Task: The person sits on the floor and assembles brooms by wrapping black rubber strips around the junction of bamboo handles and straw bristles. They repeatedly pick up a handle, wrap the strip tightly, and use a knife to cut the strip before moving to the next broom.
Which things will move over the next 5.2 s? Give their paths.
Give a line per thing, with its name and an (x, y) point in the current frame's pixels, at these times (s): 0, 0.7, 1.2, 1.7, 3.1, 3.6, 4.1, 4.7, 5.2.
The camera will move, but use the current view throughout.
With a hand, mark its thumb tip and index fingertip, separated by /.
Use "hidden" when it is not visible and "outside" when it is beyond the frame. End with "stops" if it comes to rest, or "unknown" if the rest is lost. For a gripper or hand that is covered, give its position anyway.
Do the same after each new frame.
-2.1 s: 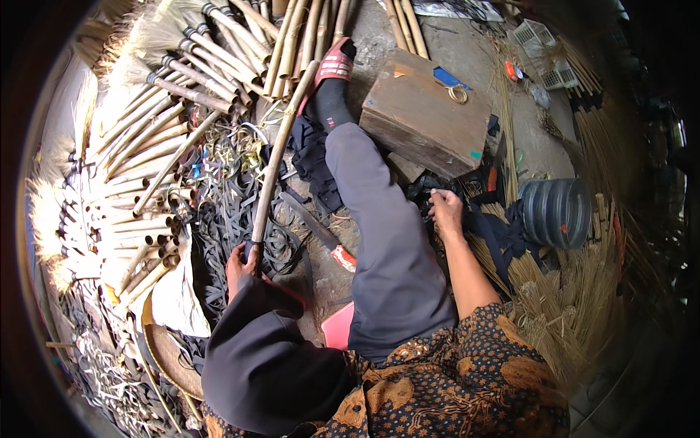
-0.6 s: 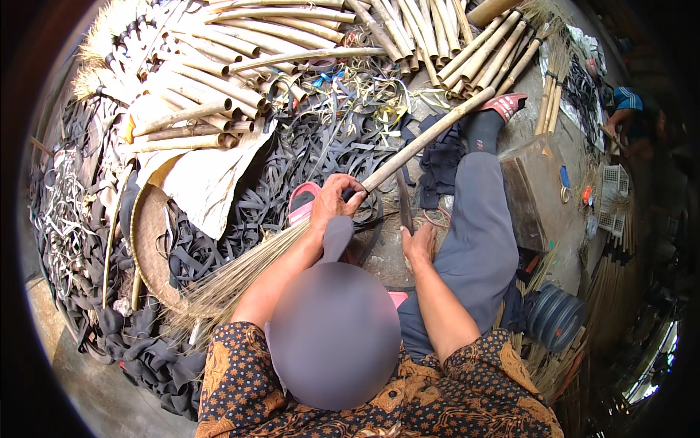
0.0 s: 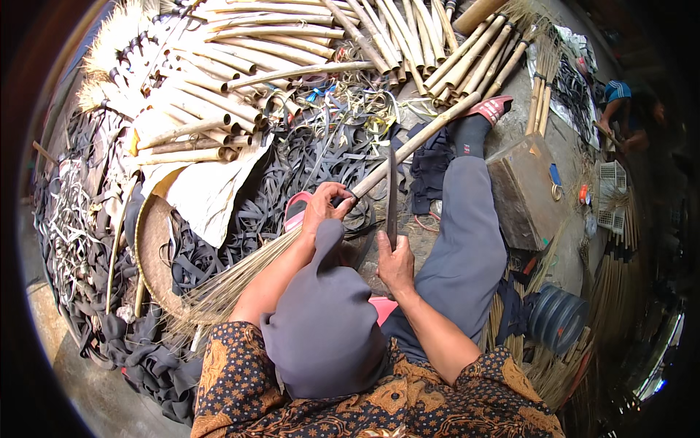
straw broom with bamboo handle and black wrap: (346, 200) (346, 199) (348, 199) (349, 198) (336, 199) (327, 198) (332, 200) (343, 198) (345, 198)
long knife with red handle: (392, 210) (372, 204) (381, 204) (367, 213) (389, 226) stops
left hand: (351, 202)/(346, 196) (355, 203)/(338, 183) (351, 215)/(337, 203) (352, 213)/(335, 204) (347, 207)/(334, 192) (335, 206)/(322, 189) (340, 214)/(326, 191) (346, 208)/(340, 186) (344, 213)/(343, 202)
right hand: (381, 234)/(387, 246) (368, 231)/(384, 238) (367, 232)/(383, 238) (364, 237)/(383, 241) (507, 227)/(504, 223) (457, 254)/(461, 253) (466, 254)/(466, 255) (482, 221)/(482, 217) (355, 206)/(354, 207)

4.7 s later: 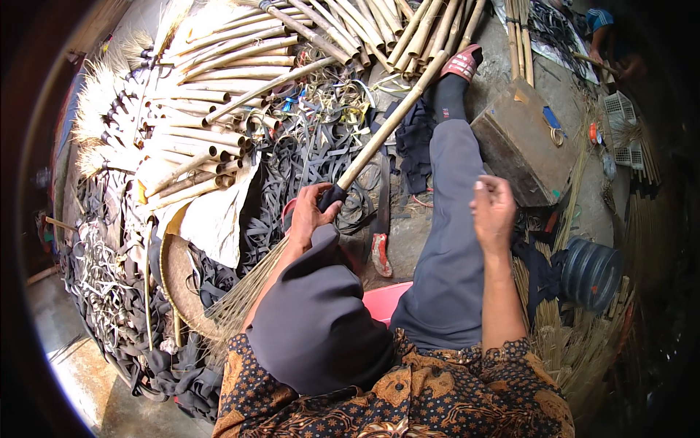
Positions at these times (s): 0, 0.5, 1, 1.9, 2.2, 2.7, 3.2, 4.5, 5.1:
long knife with red handle: (383, 217) (383, 217) (384, 213) (351, 199) (353, 208) (357, 209) (359, 207) stops
left hand: (338, 205)/(328, 185) (336, 211)/(334, 200) (331, 191)/(328, 191) (340, 192)/(337, 189) (343, 194)/(337, 188) (345, 208)/(332, 194) (345, 208)/(332, 196) (341, 213)/(320, 196) (339, 216)/(323, 201)
right hand: (476, 186)/(477, 182) (346, 200)/(346, 202) (371, 221)/(397, 207) (358, 228)/(380, 230) (360, 229)/(381, 231) (362, 231)/(384, 233) (363, 235)/(386, 235) (378, 228)/(379, 219) (374, 226)/(376, 218)

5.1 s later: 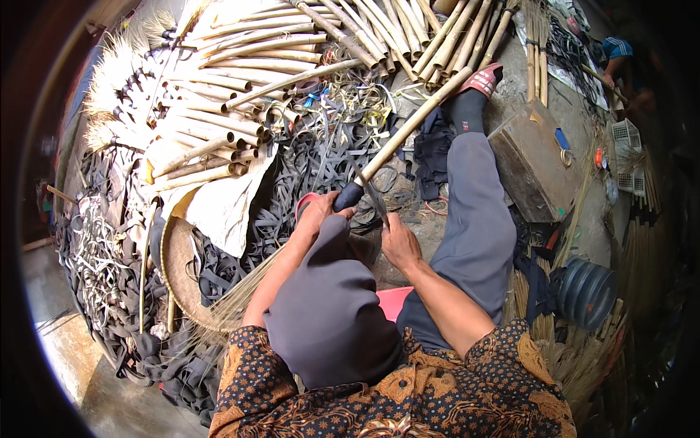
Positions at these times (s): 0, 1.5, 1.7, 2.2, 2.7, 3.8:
straw broom with bamboo handle and black wrap: (349, 196) (350, 190) (349, 189) (356, 185) stops
long knife with red handle: (378, 206) (399, 225) (399, 225) (399, 225) (399, 225) (404, 203)
left hand: (353, 215)/(337, 199) (349, 217)/(334, 188) (347, 219)/(332, 191) (342, 195)/(338, 186) (356, 209)/(354, 204) (350, 193)/(346, 191)
right hand: (386, 228)/(388, 221) (482, 235)/(483, 232) (486, 235)/(486, 234) (517, 208)/(513, 210) (362, 200)/(368, 204) (388, 226)/(399, 235)

